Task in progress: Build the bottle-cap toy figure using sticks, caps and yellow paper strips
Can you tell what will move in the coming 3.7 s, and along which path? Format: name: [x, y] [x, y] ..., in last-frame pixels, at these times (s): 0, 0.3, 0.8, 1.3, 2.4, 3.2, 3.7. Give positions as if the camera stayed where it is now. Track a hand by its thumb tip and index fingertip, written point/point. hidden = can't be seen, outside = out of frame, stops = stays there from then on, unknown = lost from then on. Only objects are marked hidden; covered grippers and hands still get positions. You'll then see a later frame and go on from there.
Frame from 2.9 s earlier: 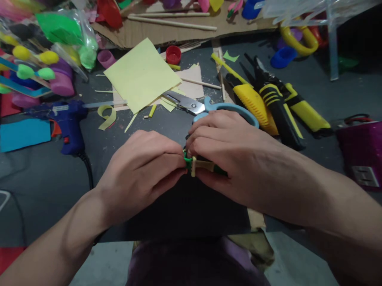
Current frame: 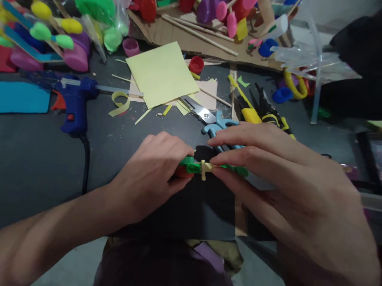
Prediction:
bottle-cap toy figure with green parts and yellow strip: [205, 168] [200, 171] [197, 168] [195, 168] [191, 171] [202, 172] [202, 174]
left hand: [188, 168]/[187, 164] [184, 167]/[193, 155] [179, 169]/[187, 160] [181, 173]/[190, 148] [181, 168]/[192, 134] [187, 168]/[193, 169] [190, 171]/[195, 171]
right hand: [219, 163]/[217, 168] [195, 160]/[198, 167] [184, 162]/[187, 168] [188, 157]/[196, 172] [183, 157]/[186, 165] [214, 178]/[207, 173] [211, 182]/[207, 177]

